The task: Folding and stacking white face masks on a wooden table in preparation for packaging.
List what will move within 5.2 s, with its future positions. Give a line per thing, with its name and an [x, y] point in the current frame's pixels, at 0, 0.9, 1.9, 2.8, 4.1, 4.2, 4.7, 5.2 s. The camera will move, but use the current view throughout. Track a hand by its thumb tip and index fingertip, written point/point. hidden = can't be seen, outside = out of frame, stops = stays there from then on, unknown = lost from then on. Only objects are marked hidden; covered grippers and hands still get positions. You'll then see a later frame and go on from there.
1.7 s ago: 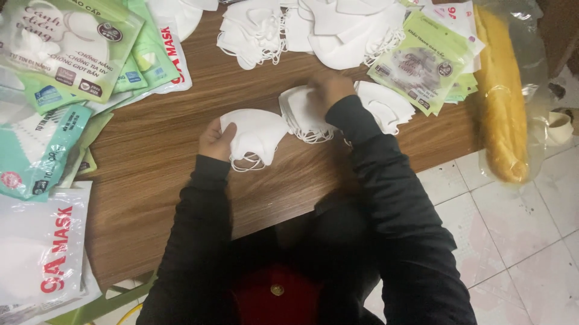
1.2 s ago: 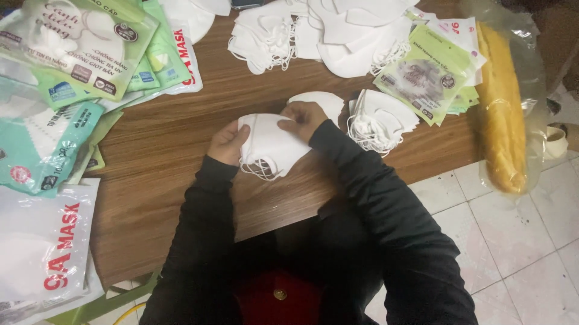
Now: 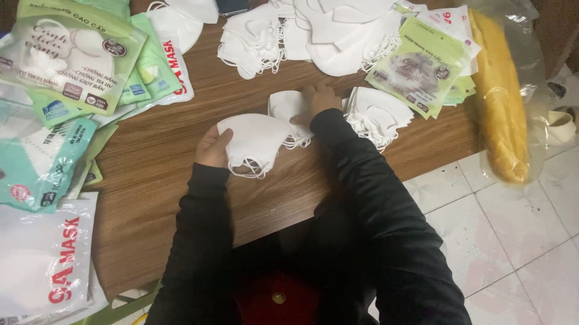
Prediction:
stack of white face masks: [253, 141] [234, 134] [231, 128] [240, 140] [228, 123] [233, 125] [237, 132] [257, 144]
white folded face mask: [255, 137] [236, 130] hidden hidden hidden hidden hidden hidden
white folded face mask: [289, 108] [296, 101] [230, 124] hidden hidden hidden hidden hidden
white folded face mask: hidden hidden [291, 119] [273, 127] [230, 119] [235, 121] [237, 129] hidden
white folded face mask: hidden hidden hidden hidden [291, 116] [291, 116] [278, 109] [263, 140]
left hand: [229, 130]/[227, 120] [220, 135]/[217, 122] [201, 120]/[204, 120] [226, 124]/[228, 125] [200, 118]/[204, 116] [203, 120]/[205, 118] [215, 121]/[217, 118] [233, 127]/[240, 128]
right hand: [292, 116]/[305, 92] [308, 86]/[312, 78] [295, 122]/[306, 94] [283, 109]/[285, 105] [297, 119]/[306, 90] [304, 112]/[306, 93] [287, 97]/[291, 91] [273, 123]/[275, 119]

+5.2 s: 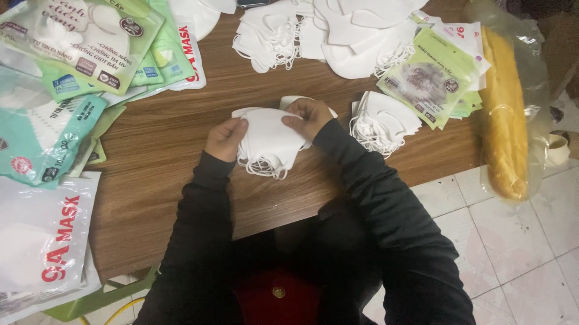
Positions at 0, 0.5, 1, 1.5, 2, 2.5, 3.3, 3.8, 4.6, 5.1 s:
stack of white face masks: [265, 140] [256, 126] [241, 119] [251, 127] [263, 140] [262, 136] [246, 121] [248, 129] [262, 143] [265, 144]
white folded face mask: [271, 136] [257, 123] [243, 115] [252, 124] hidden hidden hidden hidden hidden hidden
white folded face mask: [299, 104] [299, 104] [299, 104] [308, 81] [268, 136] [263, 131] [248, 118] [246, 126] hidden hidden
white folded face mask: hidden hidden hidden [300, 119] [300, 119] [300, 119] [300, 116] [288, 106] [263, 129] [262, 133]
left hand: [243, 121]/[249, 123] [229, 114]/[230, 109] [212, 109]/[215, 105] [229, 115]/[229, 112] [242, 122]/[247, 121] [238, 121]/[240, 118] [216, 112]/[220, 108] [230, 115]/[232, 113] [242, 119]/[247, 119] [246, 120]/[253, 120]
right hand: [284, 120]/[285, 116] [301, 103]/[302, 97] [305, 121]/[315, 92] [328, 71]/[331, 68] [282, 122]/[283, 119] [292, 101]/[293, 100] [312, 106]/[317, 95] [316, 88]/[321, 79] [291, 110]/[294, 106] [286, 114]/[289, 109]

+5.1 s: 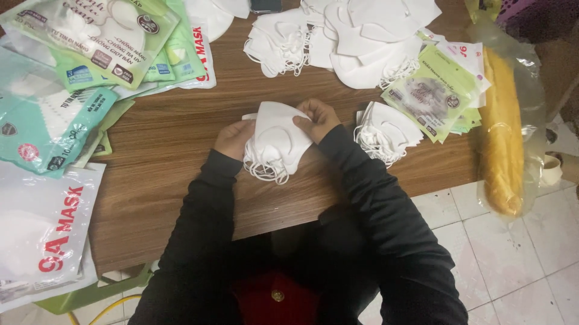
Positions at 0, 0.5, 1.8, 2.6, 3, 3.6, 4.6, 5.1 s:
stack of white face masks: [270, 146] [278, 140] [236, 107] [268, 131] [267, 132] [271, 141] [268, 140] [277, 144]
white folded face mask: [393, 127] [393, 127] [393, 127] [380, 128] [382, 125] [287, 142] [271, 140] [281, 144]
white folded face mask: hidden hidden [288, 122] [310, 109] stops
left hand: [252, 122]/[259, 122] [258, 121]/[258, 117] [213, 106]/[208, 92] [252, 125]/[253, 112] [254, 125]/[260, 114] [255, 119]/[261, 118] [257, 117]/[259, 117] [259, 120]/[265, 121]
right hand: [294, 118]/[297, 114] [297, 120]/[298, 116] [277, 139]/[283, 125] [380, 118]/[403, 106] [400, 107]/[404, 102] [293, 119]/[298, 110] [311, 100]/[314, 98] [295, 121]/[298, 115]

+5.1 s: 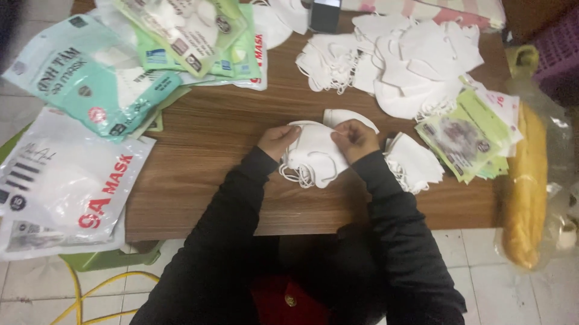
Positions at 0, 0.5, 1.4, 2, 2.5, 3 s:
stack of white face masks: [310, 153] [299, 132] [299, 148] [298, 146] [299, 147] [302, 150]
white folded face mask: [318, 153] [302, 132] [303, 148] [302, 147] hidden hidden
white folded face mask: [351, 123] [351, 123] [351, 123] [348, 136] [318, 143] [308, 147]
left hand: [299, 129]/[302, 131] [276, 112]/[277, 112] [282, 126]/[283, 128] [281, 125]/[284, 126] [285, 124]/[287, 125] [291, 131]/[290, 130]
right hand: [332, 136]/[335, 131] [355, 129]/[357, 123] [342, 144]/[367, 115] [360, 124]/[365, 119] [336, 132]/[337, 128] [328, 132]/[326, 129]

